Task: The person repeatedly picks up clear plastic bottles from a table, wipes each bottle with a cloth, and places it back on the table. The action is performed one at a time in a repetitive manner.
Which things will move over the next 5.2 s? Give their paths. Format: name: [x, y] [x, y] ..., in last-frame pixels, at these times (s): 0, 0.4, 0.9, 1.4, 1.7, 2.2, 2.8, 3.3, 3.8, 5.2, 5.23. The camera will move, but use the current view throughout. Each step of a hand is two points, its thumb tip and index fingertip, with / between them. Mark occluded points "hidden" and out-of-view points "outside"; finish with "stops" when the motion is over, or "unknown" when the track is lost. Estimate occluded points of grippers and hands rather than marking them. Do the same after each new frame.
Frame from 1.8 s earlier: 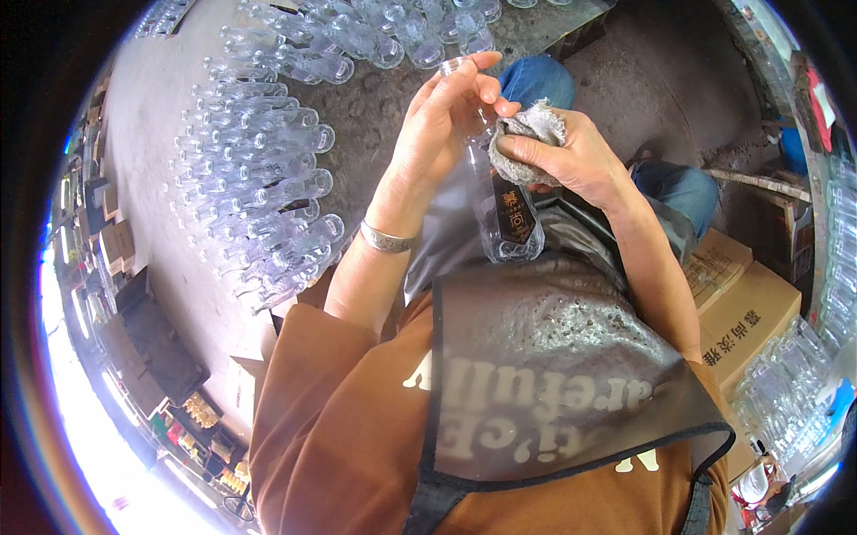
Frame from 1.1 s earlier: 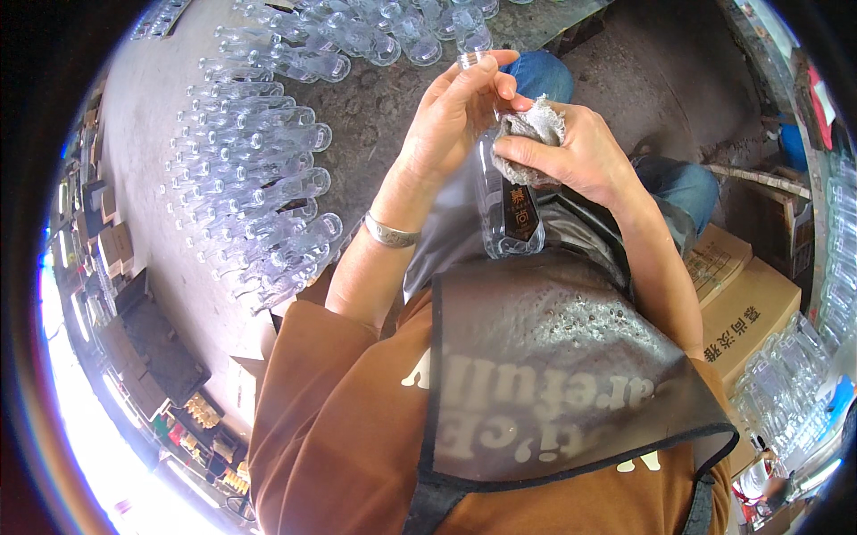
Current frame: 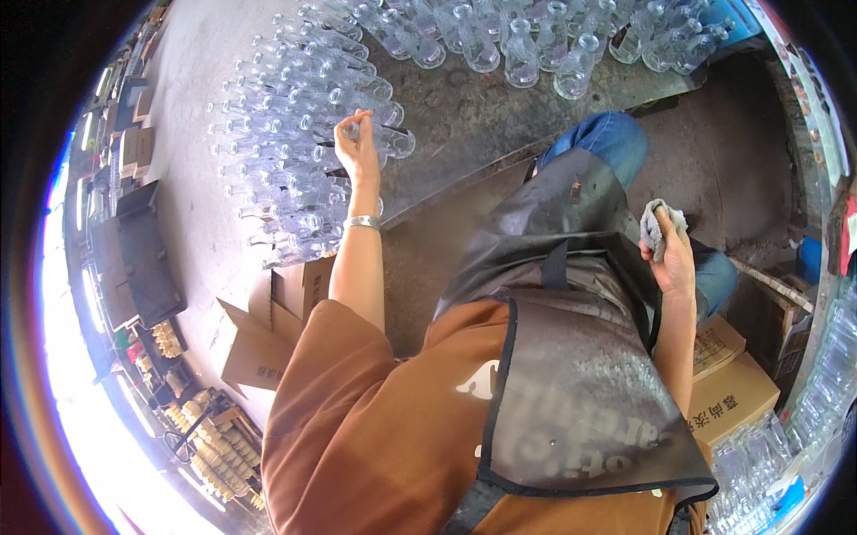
gray wiping cloth: [660, 225] [660, 229] [667, 240] [634, 197] [594, 197] [600, 204] [605, 205] [658, 209] [652, 214] [732, 162] [734, 157]
clear bottle with black label: [521, 53] [521, 53] [516, 57] [539, 206] [562, 222] [570, 221] [569, 222] [485, 190] [371, 190] hidden hidden
clear bottle with black label: hidden hidden hidden hidden hidden hidden hidden hidden hidden [637, 76] [649, 89]
left hand: [367, 119]/[361, 117] [388, 100]/[344, 88] [514, 35]/[497, 29] [498, 86]/[537, 86] [543, 107]/[579, 110] [569, 115]/[595, 122] [570, 115]/[599, 127] [401, 105]/[431, 94] [355, 175]/[346, 173] outside outside
right hand: [663, 210]/[654, 211] [662, 212]/[652, 215] [671, 223]/[660, 225] [631, 191]/[618, 189] [575, 205]/[577, 188] [580, 210]/[579, 194] [590, 202]/[580, 197] [654, 189]/[637, 194] [653, 193]/[641, 197] [732, 162]/[722, 155] [732, 155]/[722, 149]

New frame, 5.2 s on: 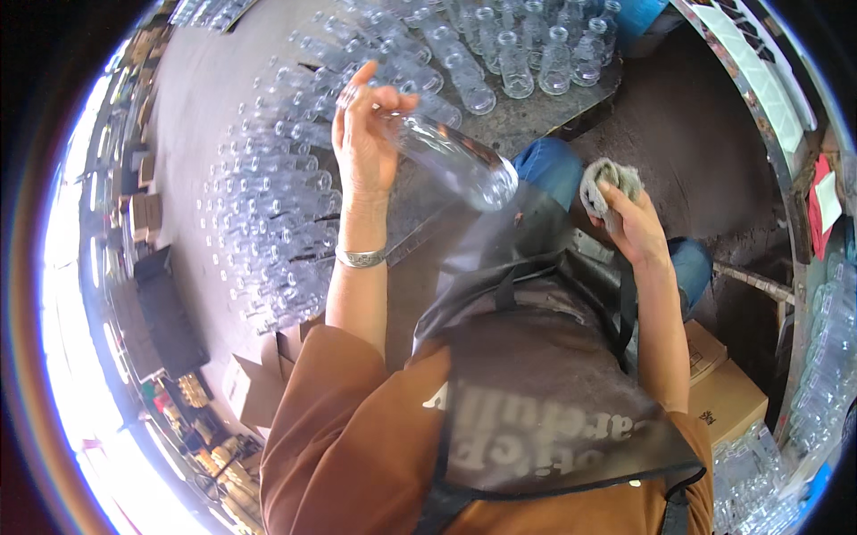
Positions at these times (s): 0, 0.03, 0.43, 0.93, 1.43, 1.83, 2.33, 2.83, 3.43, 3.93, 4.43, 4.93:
gray wiping cloth: [608, 185] [603, 181] [536, 249] [519, 270] [525, 249] [591, 219] [593, 219] [594, 215] [605, 221] [505, 233] [510, 238] [579, 204]
clear bottle with black label: [445, 154] [449, 167] [500, 281] [493, 286] [491, 268] [374, 246] [336, 255] [334, 256] [334, 256] [334, 256] [334, 256] hidden
clear bottle with black label: hidden hidden hidden hidden hidden hidden hidden hidden [377, 171] [474, 267] [477, 267] [393, 206]
left hand: [374, 96]/[382, 75] [373, 98]/[387, 74] [456, 176]/[494, 144] [453, 190]/[494, 154] [458, 171]/[499, 150] [316, 217]/[320, 206] [319, 243]/[315, 244] [316, 193]/[282, 191] [315, 146]/[326, 130] [427, 160]/[477, 154] [440, 157]/[496, 156] [349, 175]/[357, 166]
right hand: [604, 186]/[596, 181] [597, 181]/[589, 176] [520, 261]/[519, 247] [497, 286]/[502, 265] [503, 253]/[504, 242] [588, 203]/[580, 208] [591, 204]/[585, 209] [592, 200]/[586, 204] [603, 207]/[594, 210] [487, 236]/[488, 224] [487, 244]/[492, 231] [570, 188]/[565, 195]

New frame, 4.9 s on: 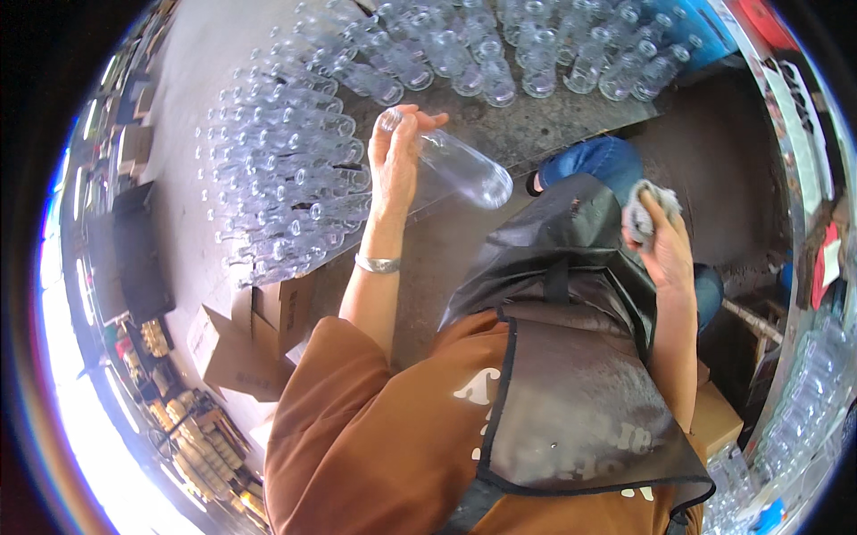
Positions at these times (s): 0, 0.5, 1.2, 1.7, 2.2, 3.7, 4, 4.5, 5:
gray wiping cloth: [648, 210] [645, 218] [646, 215] [651, 230] [616, 204] [632, 214] [660, 227] [652, 221] [644, 215]
clear bottle with black label: [455, 163] [381, 185] stops
clear bottle with black label: hidden hidden hidden [367, 87] [544, 224] [491, 170] [382, 134] [367, 149] [369, 160]
left hand: [409, 117]/[419, 110] [363, 171]/[359, 168] [341, 96]/[305, 91] [342, 77]/[329, 76] [508, 114]/[544, 105] [431, 85]/[450, 66] [363, 105]/[353, 99] [354, 138]/[346, 133] [350, 120]/[328, 107]
right hand: [644, 192]/[634, 197] [647, 202]/[638, 206] [647, 199]/[638, 204] [652, 215]/[644, 217] [609, 199]/[594, 192] [627, 203]/[616, 204] [661, 212]/[649, 212] unknown

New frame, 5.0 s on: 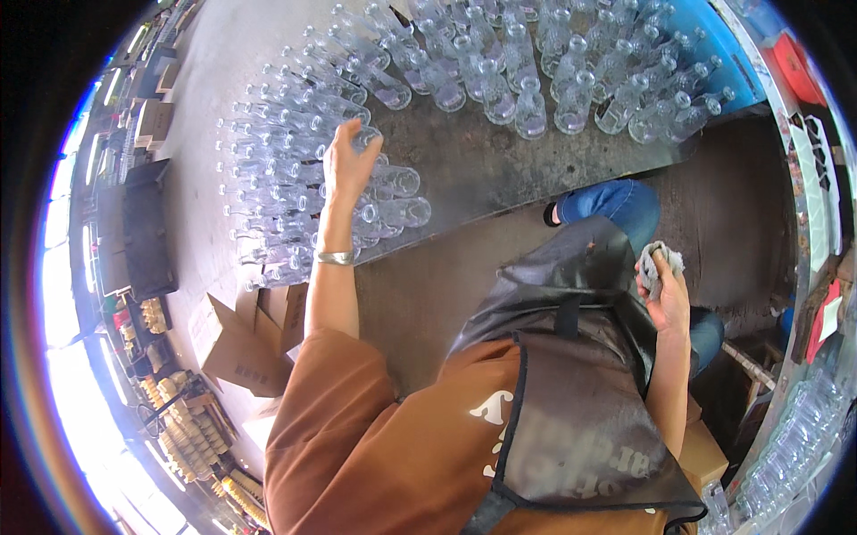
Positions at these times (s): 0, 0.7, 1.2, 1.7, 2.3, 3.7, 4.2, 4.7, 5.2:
gray wiping cloth: [657, 266] [665, 278] [626, 268] [626, 275] [629, 271] [668, 274] [665, 270] [666, 269] [657, 274]
clear bottle with black label: hidden [445, 118] [592, 284] [597, 290] [596, 285] [384, 144] stops
clear bottle with black label: hidden hidden hidden hidden hidden [381, 85] [381, 85] [377, 90] [523, 204]
left hand: [381, 138]/[359, 121] [397, 91]/[402, 76] [589, 181]/[624, 192] [604, 193]/[636, 205] [604, 190]/[633, 205] [375, 132]/[366, 125] [366, 91]/[341, 82] [360, 76]/[347, 69] [443, 98]/[468, 59]
right hand: [659, 251]/[649, 252] [667, 265]/[657, 264] [611, 267]/[609, 249] [613, 279]/[608, 261] [613, 269]/[606, 260] [671, 259]/[661, 261] [669, 255]/[660, 257] [670, 256]/[662, 258] [657, 262]/[648, 258]

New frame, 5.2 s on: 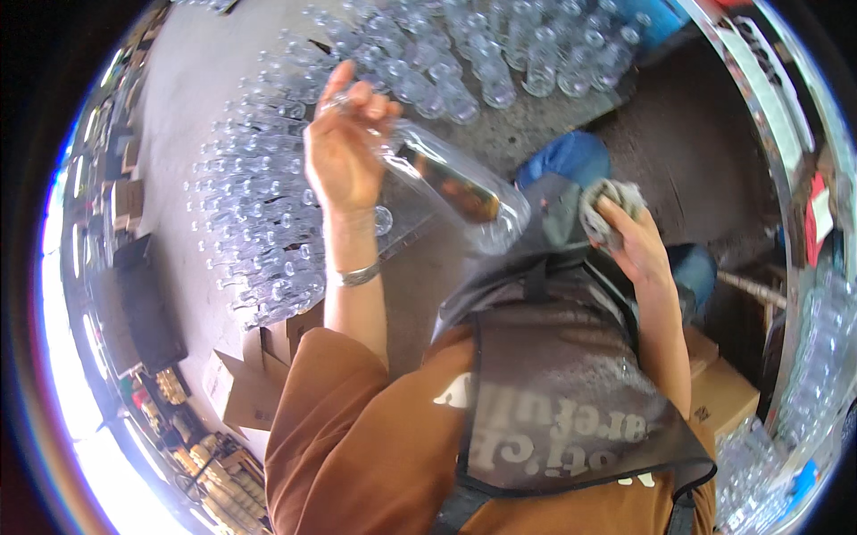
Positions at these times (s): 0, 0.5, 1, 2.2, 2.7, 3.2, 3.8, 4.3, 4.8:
gray wiping cloth: [609, 210] [562, 223] [572, 221] [621, 202] [619, 204] [617, 199] [613, 186] [559, 213] [564, 212]
clear bottle with black label: [445, 178] [536, 244] [540, 239] [321, 138] [321, 145] stops
clear bottle with black label: [342, 89] [342, 89] [342, 89] [342, 89] [342, 89] [341, 88] [410, 156] [533, 232] [533, 232]
left hand: [336, 107]/[355, 67] [536, 140]/[556, 124] [546, 140]/[563, 130] [300, 121]/[295, 123] [306, 132]/[297, 133] [328, 71]/[300, 76] [349, 92]/[355, 78] [531, 141]/[542, 130] [538, 143]/[553, 135]
right hand: [605, 198]/[595, 197] [545, 237]/[556, 219] [558, 222]/[558, 218] [617, 186]/[611, 191] [614, 189]/[609, 193] [615, 184]/[608, 192] [608, 177]/[598, 177] [544, 219]/[545, 207] [545, 221]/[549, 205]

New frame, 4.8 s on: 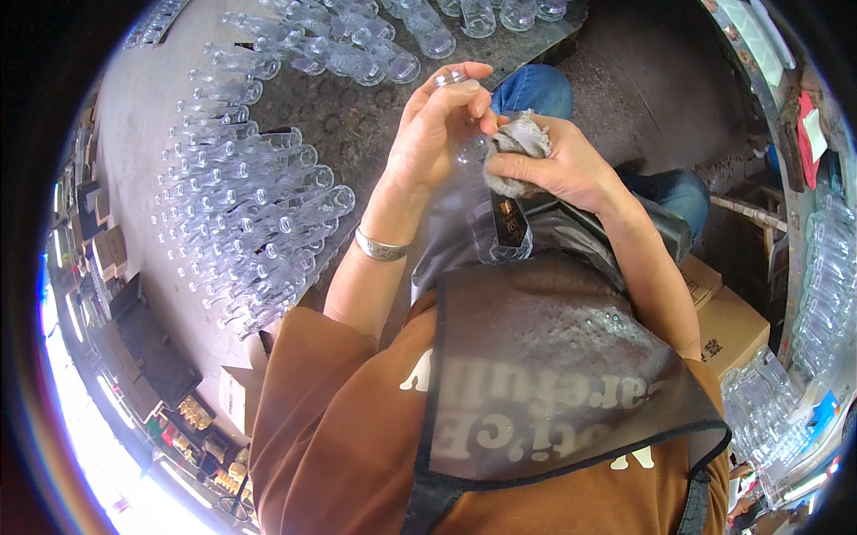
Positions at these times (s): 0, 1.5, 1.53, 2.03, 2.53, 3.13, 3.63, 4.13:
gray wiping cloth: [517, 152] [606, 139] [605, 138] [597, 141] [594, 139] [590, 124] [507, 153] [505, 150]
clear bottle with black label: [489, 181] [245, 123] [246, 123] [255, 127] hidden hidden hidden hidden
clear bottle with black label: hidden [245, 60] [245, 60] [245, 60] [264, 53] [296, 122] [482, 190] [487, 190]
left hand: [469, 82]/[488, 70] [221, 107]/[218, 114] [223, 109]/[219, 116] [237, 120]/[231, 124] [286, 40]/[263, 47] [197, 90]/[210, 79] [450, 70]/[472, 74] [464, 71]/[487, 76]
right hand: [494, 166]/[501, 147] [603, 124]/[597, 129] [602, 123]/[595, 128] [590, 127]/[585, 130] [591, 125]/[584, 132] [583, 115]/[575, 110] [486, 161]/[498, 140] [487, 167]/[495, 149]

